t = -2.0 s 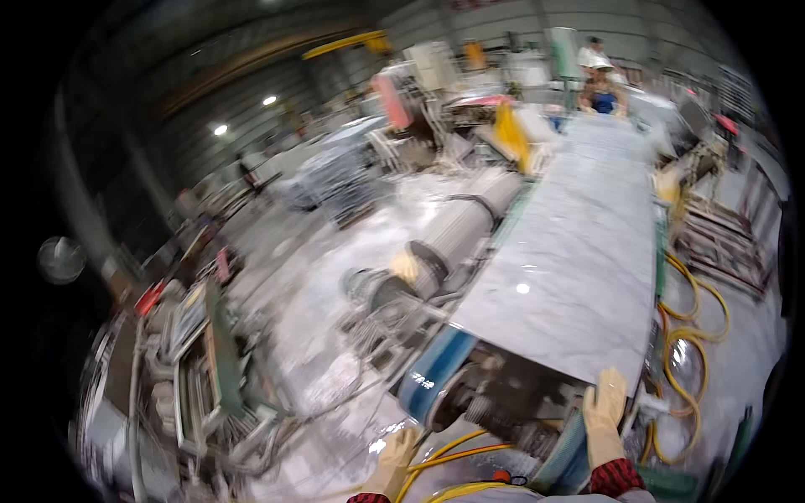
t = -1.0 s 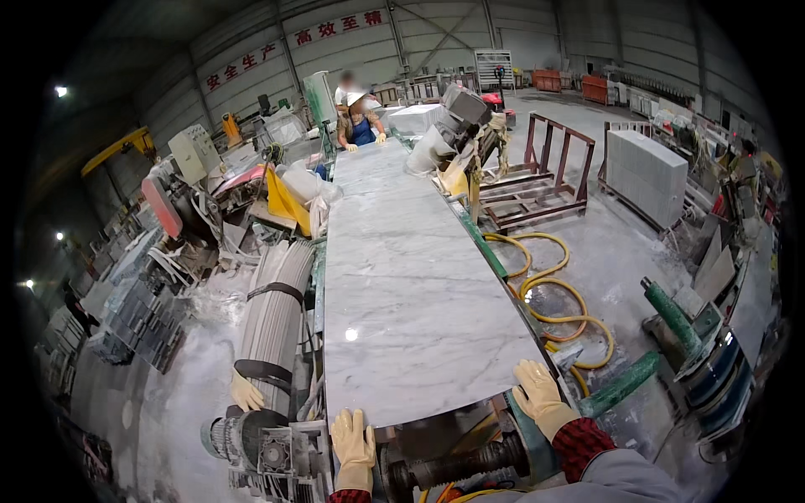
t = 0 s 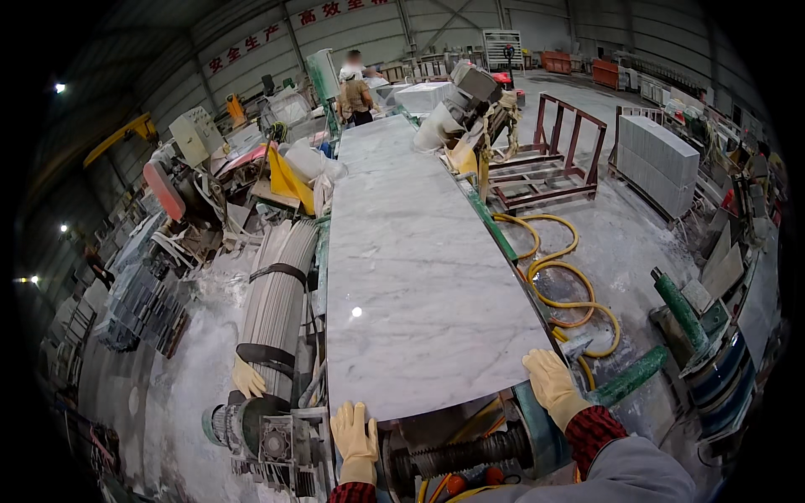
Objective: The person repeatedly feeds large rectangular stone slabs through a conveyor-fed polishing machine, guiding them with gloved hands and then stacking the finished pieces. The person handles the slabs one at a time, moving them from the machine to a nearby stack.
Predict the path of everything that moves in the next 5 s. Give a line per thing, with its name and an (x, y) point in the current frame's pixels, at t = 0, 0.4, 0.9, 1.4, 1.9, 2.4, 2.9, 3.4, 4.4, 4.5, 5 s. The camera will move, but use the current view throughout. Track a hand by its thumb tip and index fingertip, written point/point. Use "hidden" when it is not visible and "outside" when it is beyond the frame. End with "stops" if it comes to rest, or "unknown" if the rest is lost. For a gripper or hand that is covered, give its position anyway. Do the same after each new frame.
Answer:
white marble slab: (434, 355) (430, 359) (432, 359) (434, 361) (432, 363) (432, 366) (433, 367) (433, 370) (433, 375) stops
left hand: (373, 421)/(359, 406) (373, 423)/(360, 408) (372, 425)/(359, 410) (372, 427)/(360, 412) (372, 429)/(359, 413) (372, 431)/(359, 415) (373, 433)/(361, 417) (372, 435)/(361, 420) (374, 439)/(361, 424) stops
right hand: (533, 374)/(528, 362) (532, 377)/(528, 363) (534, 371)/(529, 364) (535, 375)/(532, 366) (535, 377)/(532, 368) (536, 378)/(532, 369) (537, 381)/(534, 371) (537, 382)/(534, 374) (539, 386)/(535, 378) stops

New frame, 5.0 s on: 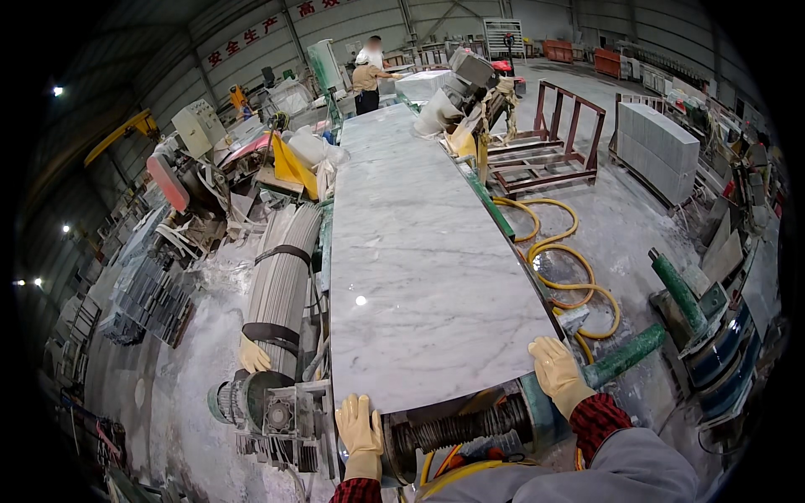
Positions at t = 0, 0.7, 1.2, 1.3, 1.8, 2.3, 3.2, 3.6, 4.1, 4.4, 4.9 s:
white marble slab: (434, 347) (434, 349) (435, 352) (436, 352) (437, 353) (437, 355) (439, 359) (440, 361) stops
left hand: (377, 414)/(365, 397) (376, 416)/(365, 403) (378, 418)/(367, 404) (378, 418)/(368, 405) (378, 420)/(368, 406) (377, 423)/(367, 410) (378, 427)/(366, 413) (378, 429)/(367, 415) (380, 432)/(368, 418) stops
right hand: (539, 360)/(535, 351) (540, 362)/(536, 353) (542, 366)/(537, 357) (541, 366)/(538, 356) (542, 368)/(538, 357) (543, 370)/(539, 360) (544, 373)/(541, 364) (545, 376)/(542, 365) stops

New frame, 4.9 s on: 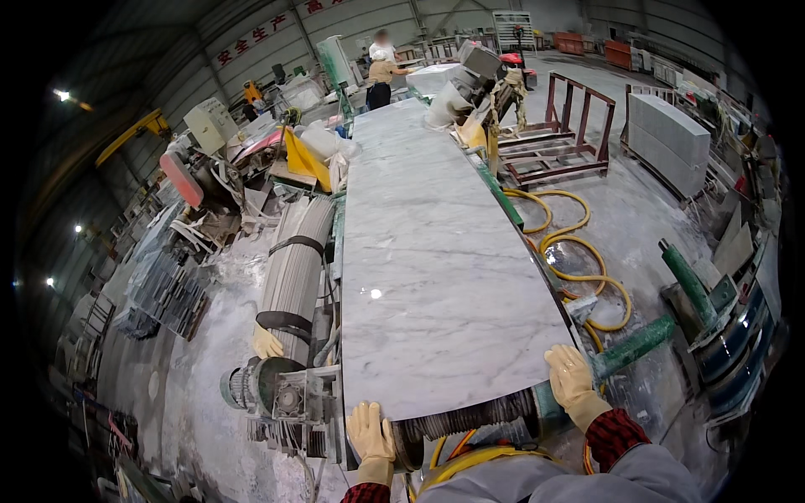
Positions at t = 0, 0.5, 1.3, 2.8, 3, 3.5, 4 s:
left hand: (387, 421)/(377, 407) (386, 425)/(375, 407) (380, 401)/(367, 386) stops
right hand: (555, 367)/(551, 357) (554, 371)/(552, 359) (556, 374)/(553, 364) (527, 317)/(526, 295) (525, 314)/(523, 293) (536, 342)/(537, 320) (557, 367)/(566, 347)

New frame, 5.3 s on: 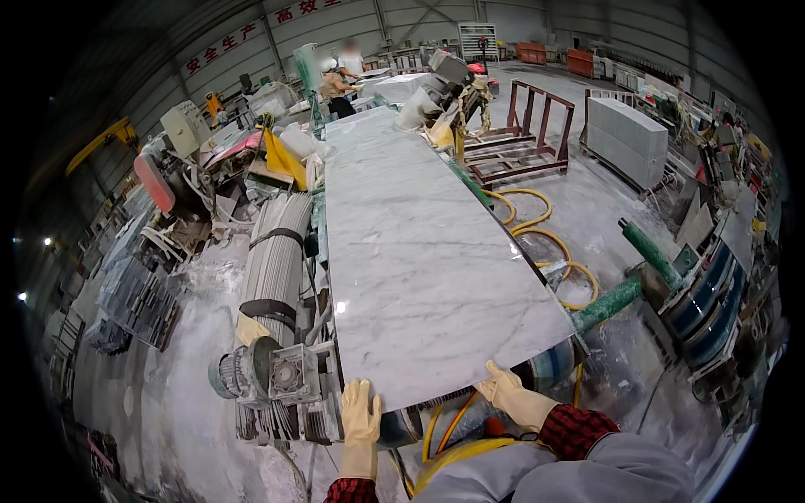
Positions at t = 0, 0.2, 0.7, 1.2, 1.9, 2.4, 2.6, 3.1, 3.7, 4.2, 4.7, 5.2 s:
white marble slab: (448, 327) (447, 329) (463, 357) (463, 360) (472, 359) (477, 364) (522, 355) (686, 300) (710, 336) (708, 315) (722, 292) (735, 272)
left hand: (378, 400)/(365, 383) (377, 399)/(365, 384) (396, 440)/(378, 417) (383, 394)/(370, 371) (409, 334)/(407, 322) (426, 344)/(407, 343) (441, 350)/(417, 352) (568, 301)/(554, 305) (648, 336)/(635, 342) (657, 320)/(646, 322) (670, 306)/(662, 313) (674, 301)/(669, 307)
right hand: (488, 360)/(483, 365) (488, 359)/(482, 368) (509, 397)/(503, 408) (511, 401)/(501, 402) (512, 403)/(502, 409) (506, 417)/(501, 411) (520, 435)/(516, 422) (662, 338)/(656, 335) (690, 374)/(695, 363) (704, 352)/(699, 363) (681, 397)/(673, 402) (710, 354)/(704, 361)

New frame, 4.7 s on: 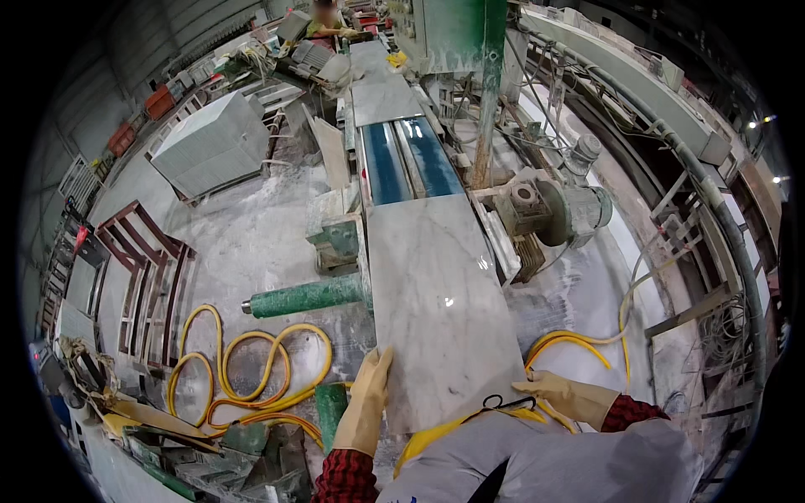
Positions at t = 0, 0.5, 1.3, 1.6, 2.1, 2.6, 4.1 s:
white marble slab: (439, 308) (429, 194) (417, 159) (413, 145) (407, 140) (407, 143) (411, 156)
left hand: (388, 350)/(390, 349) (386, 306)/(389, 315) (386, 281)/(396, 287) (381, 258)/(392, 265) (381, 246)/(392, 252) (384, 231)/(395, 239) (495, 498)/(483, 500)
right hand: (514, 383)/(510, 388) (490, 277)/(491, 286) (473, 265)/(463, 277) (465, 244)/(456, 253) (464, 233)/(455, 242) (463, 223)/(452, 231) (403, 462)/(422, 469)

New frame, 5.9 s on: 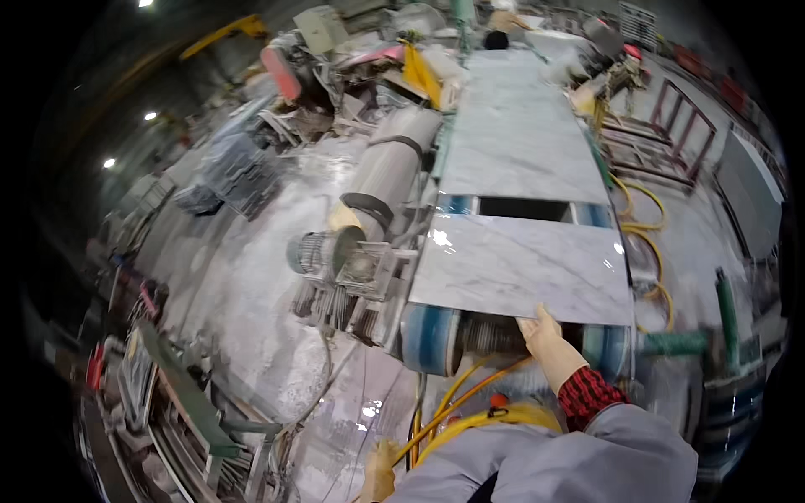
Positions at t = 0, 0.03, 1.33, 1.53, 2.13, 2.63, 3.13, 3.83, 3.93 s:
white marble slab: (522, 268) (528, 274) (568, 333) (569, 353) (710, 357) (734, 438) (717, 436) (751, 413) (753, 412)
left hand: (393, 436)/(398, 439) (389, 435)/(396, 438) (495, 287)/(474, 272) (478, 314)/(459, 300) (609, 296)/(593, 297) (702, 379)/(688, 387) (693, 393)/(681, 390) (721, 387)/(707, 390) (720, 390)/(709, 391)
right hand: (548, 298)/(537, 299) (546, 308)/(536, 310) (511, 381)/(495, 380) (516, 395)/(505, 394) (672, 407)/(658, 414) (717, 456)/(710, 455) (691, 461)/(682, 468) (702, 471)/(705, 468) (697, 474)/(695, 468)

